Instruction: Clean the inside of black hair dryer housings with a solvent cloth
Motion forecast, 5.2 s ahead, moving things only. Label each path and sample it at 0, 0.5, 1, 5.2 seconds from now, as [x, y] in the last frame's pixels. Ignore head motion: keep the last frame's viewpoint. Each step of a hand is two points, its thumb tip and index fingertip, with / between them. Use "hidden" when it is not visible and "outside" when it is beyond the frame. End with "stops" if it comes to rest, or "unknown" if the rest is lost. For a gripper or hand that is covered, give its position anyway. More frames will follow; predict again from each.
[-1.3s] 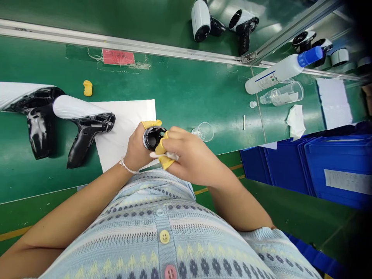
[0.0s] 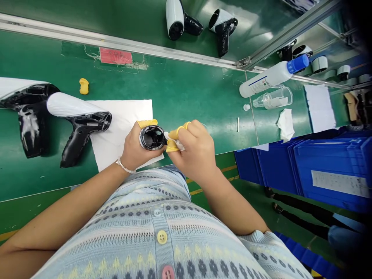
right hand: [175, 139]/[174, 149] [171, 138]/[170, 145] [174, 141]/[182, 148] unknown

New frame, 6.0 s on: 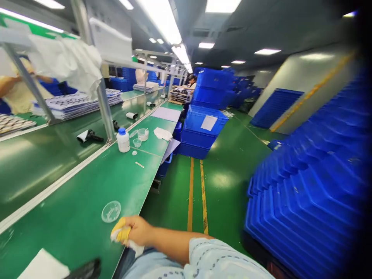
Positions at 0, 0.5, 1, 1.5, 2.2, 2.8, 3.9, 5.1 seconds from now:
small white cleaning cloth: [131, 245] [115, 208] [113, 216] outside outside outside [69, 271] [64, 265]
right hand: [113, 244]/[116, 235] [124, 206]/[119, 203] [121, 208]/[118, 211] outside outside [61, 274]/outside [75, 264]/[80, 270] [69, 254]/[66, 264]

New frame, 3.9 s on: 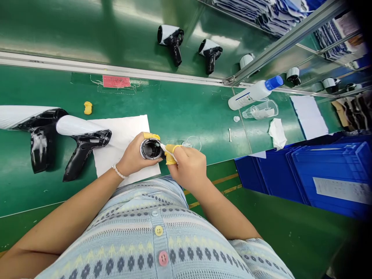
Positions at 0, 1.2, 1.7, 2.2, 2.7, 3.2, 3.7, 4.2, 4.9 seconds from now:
small white cleaning cloth: [167, 151] [162, 141] [158, 142] [151, 141] [159, 143] [161, 136] [168, 142] [167, 144] [177, 139]
right hand: [173, 153]/[172, 160] [170, 141]/[163, 143] [166, 136]/[161, 143] [166, 136]/[158, 143] [168, 137]/[161, 144] [160, 138]/[160, 137] [161, 142]/[164, 140] [160, 142]/[163, 139] [171, 140]/[171, 141]

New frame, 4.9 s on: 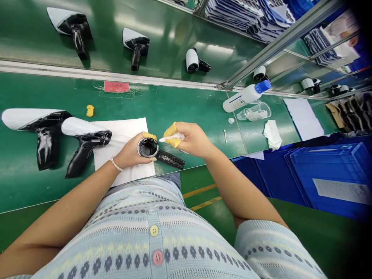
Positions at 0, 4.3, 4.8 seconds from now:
black and white hair dryer housing: [152, 150] outside outside
black and white hair dryer housing: [73, 26] [73, 26] outside
left hand: [156, 158]/[154, 141] [12, 30]/[5, 6] [24, 14]/outside

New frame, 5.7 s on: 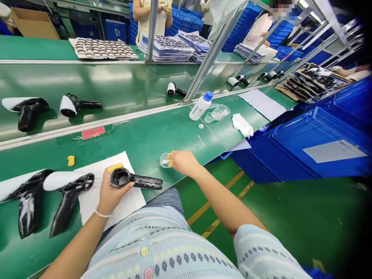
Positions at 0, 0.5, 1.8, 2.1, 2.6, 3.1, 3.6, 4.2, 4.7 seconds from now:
small white cleaning cloth: [166, 161] [163, 160] [127, 174] [127, 174] [125, 171] [136, 168] [135, 171] [135, 176] [139, 174]
left hand: [132, 180]/[119, 166] [137, 181]/[125, 166] [136, 183]/[131, 170] [136, 182]/[131, 169] [137, 182]/[130, 170] [139, 182]/[129, 169] stops
right hand: [173, 162]/[170, 161] [166, 161]/[162, 161] [130, 173]/[129, 176] [128, 173]/[128, 178] [131, 171]/[130, 175] [137, 170]/[136, 171] [138, 173]/[137, 175] [133, 168]/[132, 169] [131, 168]/[132, 168]

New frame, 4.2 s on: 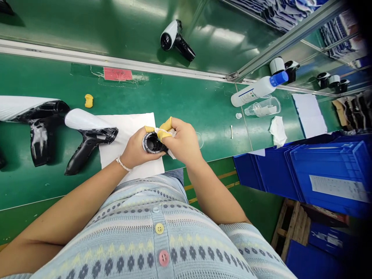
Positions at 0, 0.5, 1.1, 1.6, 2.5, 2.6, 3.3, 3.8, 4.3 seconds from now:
small white cleaning cloth: [167, 145] [172, 145] [174, 142] [174, 136] [176, 143] [180, 144] [182, 146] [191, 144] [164, 152]
right hand: [166, 136]/[166, 136] [164, 135]/[165, 134] [166, 131]/[168, 131] [169, 137]/[171, 138] [162, 132]/[165, 129] [162, 133]/[165, 130] [165, 136]/[168, 131] [176, 141]/[180, 141] [171, 144]/[167, 149]

